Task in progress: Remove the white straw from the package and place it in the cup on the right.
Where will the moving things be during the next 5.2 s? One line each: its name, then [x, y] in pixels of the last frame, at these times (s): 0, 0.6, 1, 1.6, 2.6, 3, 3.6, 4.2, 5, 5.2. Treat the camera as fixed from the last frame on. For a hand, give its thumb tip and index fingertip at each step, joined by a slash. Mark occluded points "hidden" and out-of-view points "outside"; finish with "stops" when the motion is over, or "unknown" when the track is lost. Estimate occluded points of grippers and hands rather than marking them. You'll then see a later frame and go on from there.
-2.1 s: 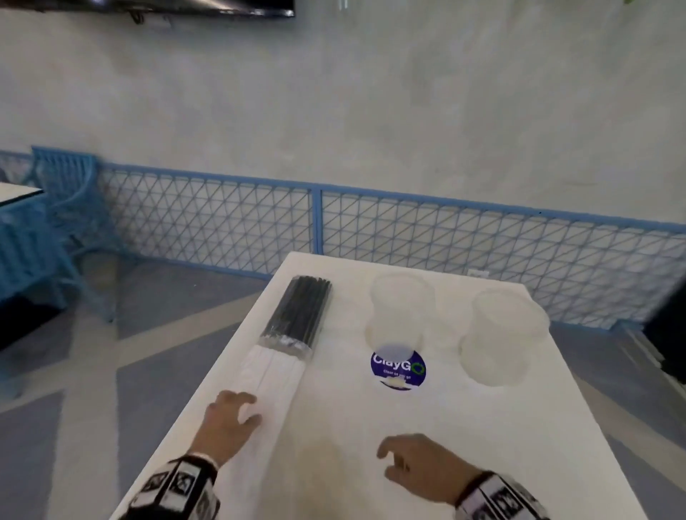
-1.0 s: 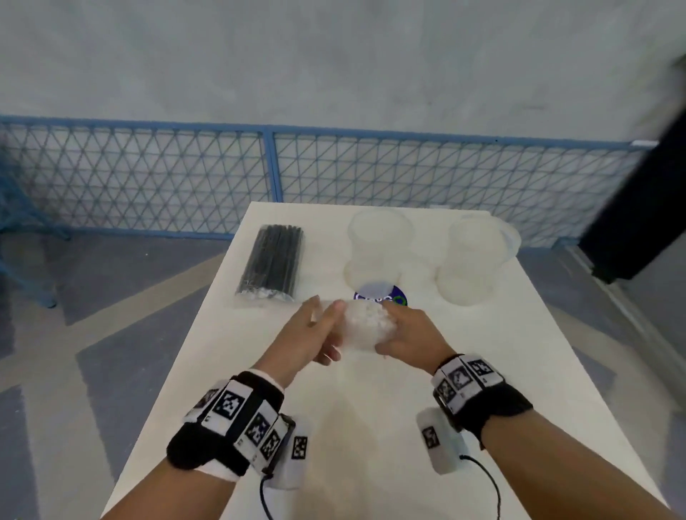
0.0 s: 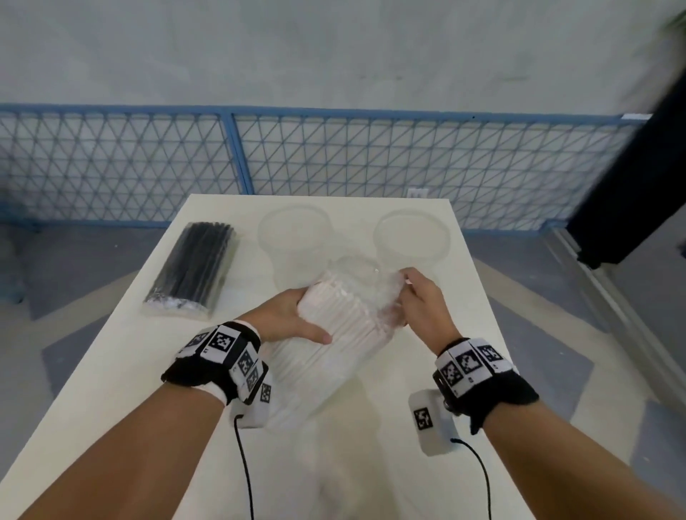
clear plastic package of white straws: [327, 343] [320, 332] [318, 334] [325, 336] [322, 335] [313, 347] [317, 350] [289, 370] [282, 367] [279, 368]
bunch of white wrapped straws: hidden hidden hidden hidden hidden [352, 292] [368, 292] [370, 300] [386, 275] [404, 257]
left hand: [334, 341]/[335, 303] [328, 336]/[334, 302] [333, 333]/[337, 306] [337, 340]/[342, 305] [331, 330]/[334, 300] [330, 335]/[332, 304] [340, 339]/[344, 301] [303, 355]/[311, 330] [296, 353]/[301, 334] [293, 352]/[299, 333]
right hand: [402, 288]/[390, 286] [380, 290]/[366, 289] [322, 316]/[337, 284] [353, 289]/[353, 303] [356, 300]/[366, 298] [365, 272]/[378, 285] [364, 268]/[359, 270] [397, 262]/[394, 264] [372, 255]/[379, 257] [392, 235]/[397, 236]

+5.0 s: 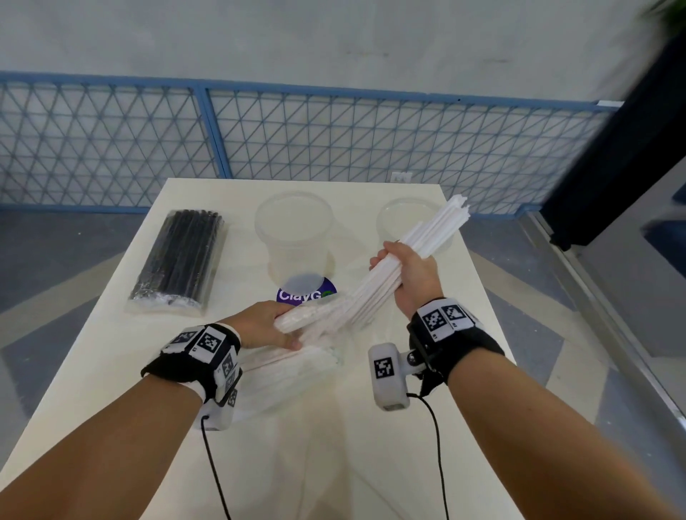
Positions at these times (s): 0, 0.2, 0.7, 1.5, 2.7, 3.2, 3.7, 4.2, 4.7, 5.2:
clear plastic package of white straws: [289, 362] [286, 363] [301, 342] [310, 335] [295, 329] [295, 336] [300, 334] [312, 374] [349, 404] [341, 415]
bunch of white wrapped straws: [397, 266] [414, 247] [488, 180] [419, 224] [414, 251] stops
bunch of white wrapped straws: hidden hidden hidden hidden hidden hidden hidden [355, 316] [422, 329] [436, 324]
clear plastic cup: [405, 227] [405, 227] [405, 227] [430, 279] [427, 290] stops
left hand: [304, 347]/[306, 327] [301, 347]/[304, 326] [310, 322]/[309, 295] [321, 311]/[320, 287] [289, 278]/[298, 264] [290, 279]/[305, 263] [293, 281]/[309, 284] [344, 370]/[349, 337] [386, 380]/[389, 353] [380, 386]/[380, 356]
right hand: [381, 246]/[389, 247] [401, 225]/[406, 225] [484, 166]/[494, 164] [400, 243]/[414, 231] [322, 281]/[308, 282] [315, 282]/[316, 290] [315, 280]/[319, 287] [374, 283]/[379, 294] [409, 319]/[417, 321] [416, 301]/[424, 291]

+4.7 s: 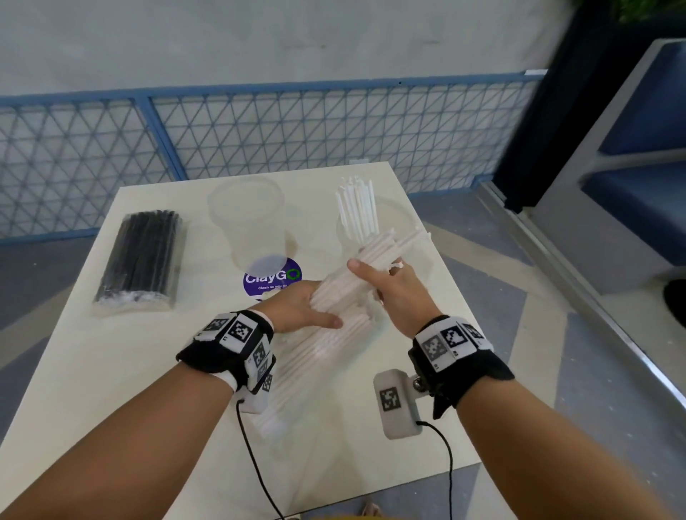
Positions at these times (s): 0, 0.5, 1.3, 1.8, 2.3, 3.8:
clear plastic package of white straws: [314, 352] [309, 364] [290, 359] [275, 345] [279, 346] [301, 295]
bunch of white wrapped straws: [364, 271] [378, 267] [403, 213] [394, 206] [390, 192] [373, 220]
left hand: [344, 325]/[345, 303] [340, 333]/[339, 308] [304, 333]/[302, 321] [274, 316]/[272, 307] [281, 314]/[284, 309] [302, 268]/[299, 256]
right hand: [351, 264]/[360, 266] [357, 249]/[363, 240] [400, 190]/[408, 193] [386, 192]/[390, 194] [375, 182]/[386, 180] [366, 187]/[365, 192]

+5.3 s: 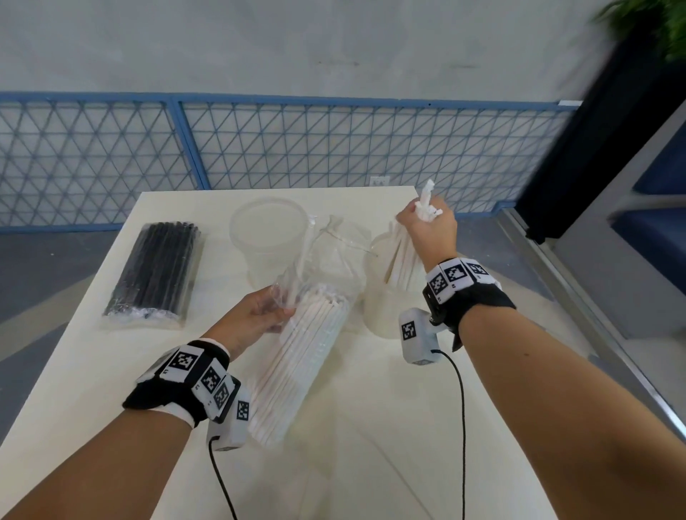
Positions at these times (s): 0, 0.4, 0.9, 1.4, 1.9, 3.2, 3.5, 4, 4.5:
clear plastic package of white straws: [303, 341] [305, 348] [296, 345] [299, 346] [298, 371] [291, 384] [292, 389] [303, 380] [304, 367]
bunch of white wrapped straws: [411, 244] [400, 257] hidden hidden hidden hidden hidden hidden hidden
bunch of white wrapped straws: hidden hidden hidden hidden hidden [350, 297] [388, 274] [385, 192] [397, 235]
left hand: [294, 309]/[303, 295] [302, 311]/[301, 293] [284, 291]/[304, 282] [292, 288]/[311, 278] [308, 320]/[321, 302] [308, 372]/[308, 343] [306, 374]/[304, 365] [310, 374]/[306, 367] [310, 362]/[317, 348]
right hand: [400, 210]/[410, 211] [393, 187]/[395, 180] [329, 266]/[322, 271] [314, 309]/[310, 322] [308, 353]/[303, 326] [330, 278]/[334, 278] [372, 243]/[384, 244] [365, 211]/[371, 198] [375, 241]/[384, 221]

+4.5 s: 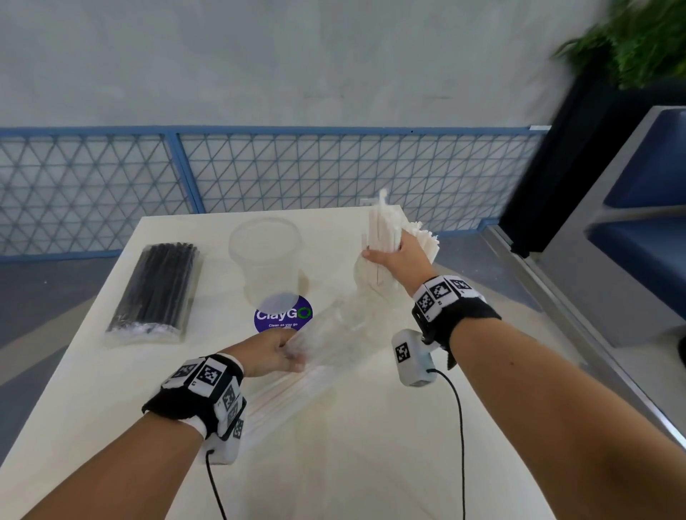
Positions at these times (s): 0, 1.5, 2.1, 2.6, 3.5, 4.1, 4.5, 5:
clear plastic package of white straws: [300, 370] [305, 349] [313, 366] [311, 374] [313, 368] [310, 371] [301, 388] [304, 418]
bunch of white wrapped straws: hidden hidden hidden [325, 339] [338, 310] [369, 297] [396, 277] [445, 250]
left hand: [306, 365]/[312, 352] [309, 315]/[324, 310] [319, 326]/[330, 335] [320, 381]/[320, 366] [335, 359]/[333, 330] [332, 366]/[330, 340] [314, 385]/[320, 377] [368, 295]/[341, 257]
right hand: [362, 251]/[370, 233] [332, 341]/[319, 332] [332, 369]/[336, 354] [346, 348]/[328, 329] [346, 278]/[353, 276] [369, 263]/[365, 260] [383, 253]/[386, 256] [433, 225]/[440, 221]

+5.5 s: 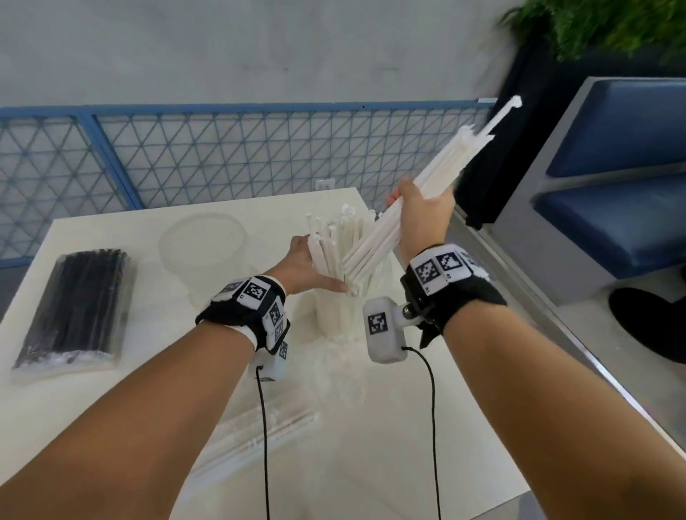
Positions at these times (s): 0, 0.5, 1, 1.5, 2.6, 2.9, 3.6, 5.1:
clear plastic package of white straws: [268, 434] [268, 434] [268, 434] [268, 434] [270, 397] [279, 384] [287, 387] [260, 449]
bunch of white wrapped straws: [416, 206] [367, 235] [366, 228] hidden hidden hidden hidden hidden
bunch of white wrapped straws: hidden hidden hidden hidden hidden hidden [291, 382] [413, 246]
left hand: [346, 286]/[321, 240] [358, 284]/[336, 233] [357, 268]/[343, 220] [347, 268]/[307, 210] [271, 360]/[268, 371] [285, 354]/[284, 361] [288, 424]/[291, 366] [320, 328]/[295, 282]
right hand: [401, 188]/[413, 183] [340, 264]/[387, 223] [346, 262]/[360, 223] [348, 231]/[353, 214] [324, 373]/[313, 369] [309, 372]/[296, 380] [299, 387]/[279, 382] [388, 228]/[396, 233]

